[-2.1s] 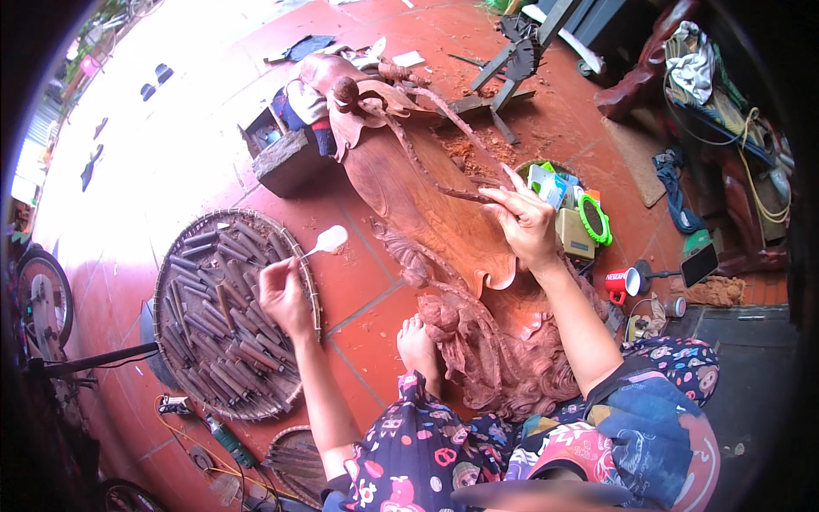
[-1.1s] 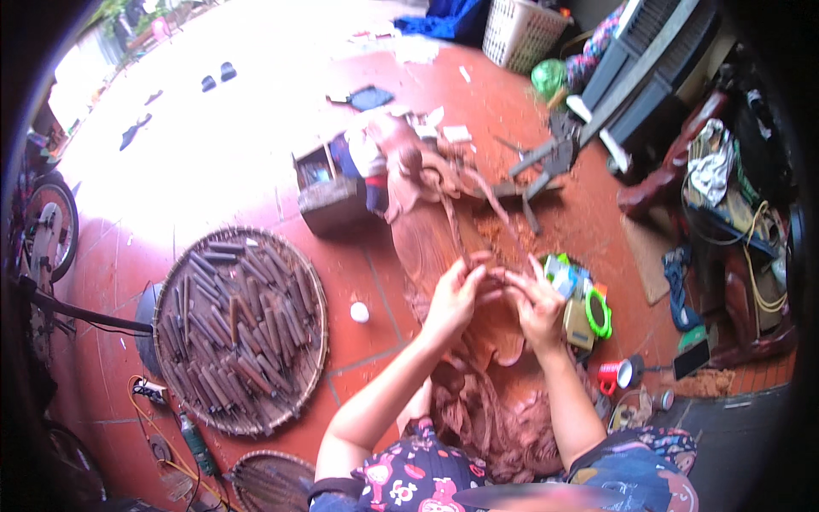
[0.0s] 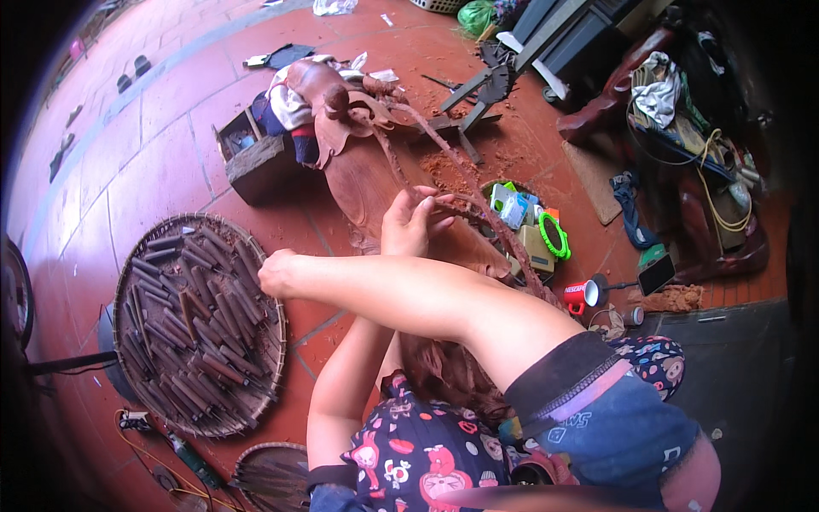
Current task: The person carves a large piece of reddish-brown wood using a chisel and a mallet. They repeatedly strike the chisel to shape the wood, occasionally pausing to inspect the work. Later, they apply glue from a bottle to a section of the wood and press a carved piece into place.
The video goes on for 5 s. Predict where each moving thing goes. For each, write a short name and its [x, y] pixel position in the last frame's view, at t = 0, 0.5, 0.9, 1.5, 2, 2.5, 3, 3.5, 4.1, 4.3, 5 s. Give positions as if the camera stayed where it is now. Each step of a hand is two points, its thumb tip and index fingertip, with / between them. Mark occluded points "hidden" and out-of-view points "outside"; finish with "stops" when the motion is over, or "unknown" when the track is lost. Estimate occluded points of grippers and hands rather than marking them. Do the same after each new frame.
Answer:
small white glue bottle: [344, 232] [431, 136] [513, 173] [443, 201] [466, 191] [558, 252] [560, 272] [558, 273] stops
thin curved carved wooden stem: [409, 191] [416, 196] [404, 197] [398, 202] [388, 209] stops
left hand: [429, 195]/[434, 188] [423, 199]/[430, 193] [419, 203]/[424, 199] [404, 209]/[409, 201] [390, 213]/[391, 203] [391, 215]/[390, 204] [392, 214]/[392, 204] [391, 212]/[394, 204] [395, 214]/[396, 200] stops
right hand: [280, 292]/[277, 291] [459, 105]/[448, 115] [512, 160]/[510, 163] [443, 205]/[439, 179] [458, 195]/[452, 182] [540, 274]/[564, 234] [536, 296]/[559, 248] [537, 310]/[558, 248] [532, 296]/[551, 250] stops

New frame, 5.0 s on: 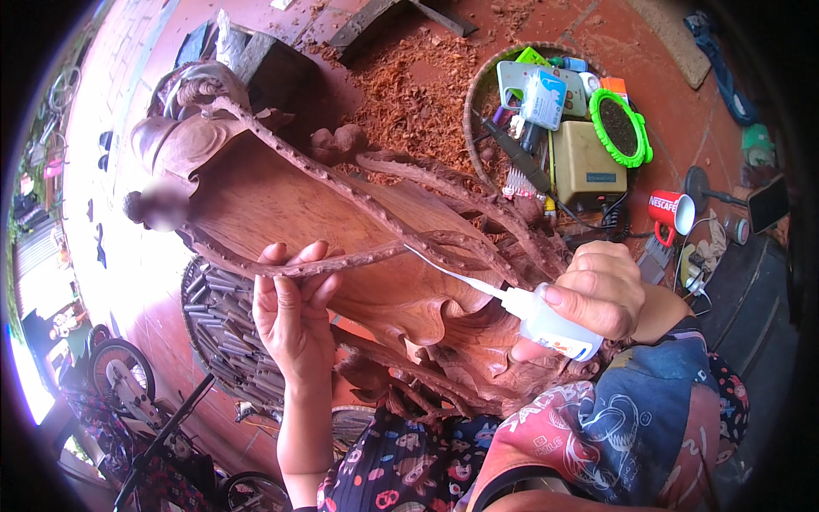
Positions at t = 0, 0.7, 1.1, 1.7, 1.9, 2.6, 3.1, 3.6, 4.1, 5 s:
small white glue bottle: [555, 325] [556, 322] [555, 325] [555, 322] [556, 322] [555, 321] [605, 298] [480, 79] [423, 100] [413, 109]
thin curved carved wooden stem: [276, 270] [277, 270] [277, 271] [277, 271] [277, 270] [278, 271] [279, 272] [282, 263] [289, 256] [276, 272]
right hand: [513, 351]/[546, 297] [512, 351]/[540, 291] [513, 351]/[541, 290] [514, 346]/[540, 290] [514, 347]/[541, 290] [511, 351]/[539, 286] [557, 352]/[598, 251] [471, 96]/[466, 60] [423, 116]/[422, 85] [415, 249]/[431, 236]

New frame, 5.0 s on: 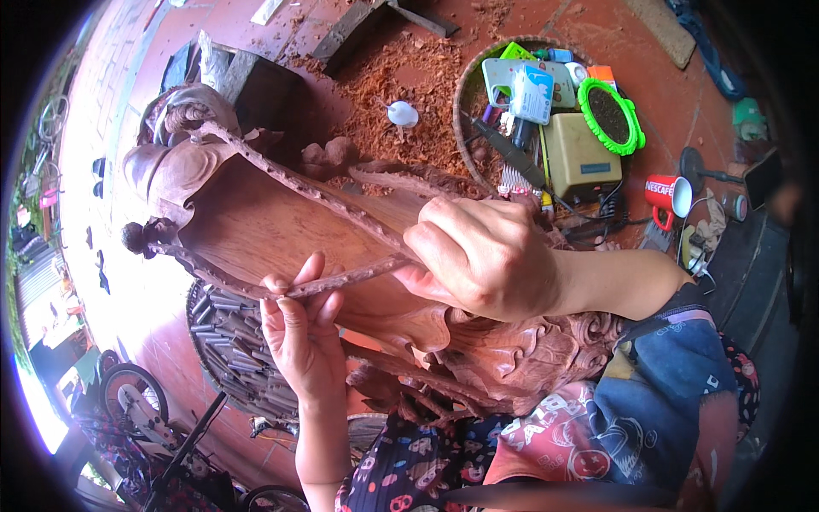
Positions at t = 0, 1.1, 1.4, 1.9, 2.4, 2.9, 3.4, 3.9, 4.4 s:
thin curved carved wooden stem: [279, 292] [282, 300] [280, 296] [283, 294] [309, 276] [296, 247] [298, 245] [274, 255] [291, 271]
left hand: [279, 304]/[283, 274] [350, 290]/[311, 277] [350, 284]/[311, 275] [342, 288]/[316, 276] [376, 265]/[340, 254] [406, 230]/[368, 225] [403, 230]/[356, 220] [378, 241]/[273, 234] [350, 266]/[231, 273]
right hand: [414, 259]/[429, 246] [407, 292]/[424, 249] [440, 300]/[420, 235] [439, 284]/[419, 237] [374, 252]/[343, 198] [191, 218]/[163, 212] [189, 223]/[173, 211] [183, 229]/[173, 209] [181, 235]/[185, 223]

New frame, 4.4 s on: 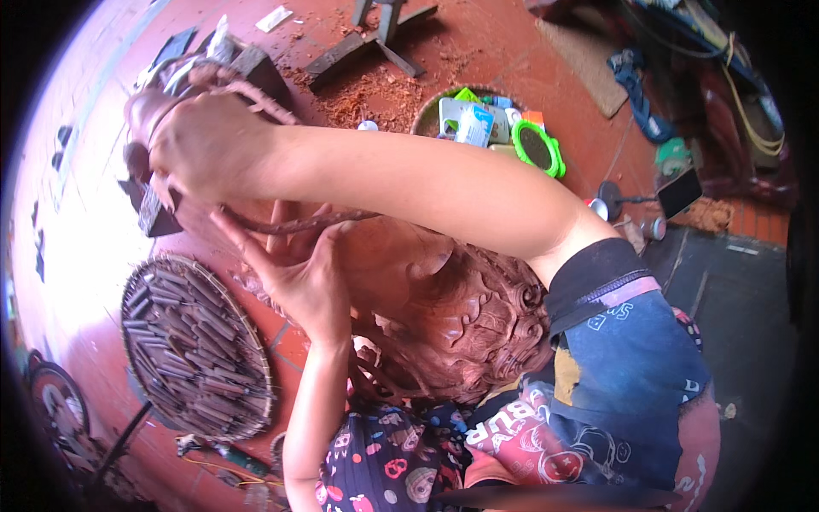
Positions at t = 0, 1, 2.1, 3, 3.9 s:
small white glue bottle: [369, 127] [369, 127] [369, 127] [337, 35] [232, 24]
thin curved carved wooden stem: [269, 228] [263, 234] [280, 231] [288, 185] [280, 198]
left hand: [325, 228]/[212, 220] [308, 239]/[201, 233] [337, 227]/[224, 224] [363, 201]/[244, 199] [363, 208]/[246, 202]
right hand: [174, 174]/[179, 166] [376, 238]/[388, 207] [384, 158]/[362, 119] [348, 20]/outside outside/[240, 16]

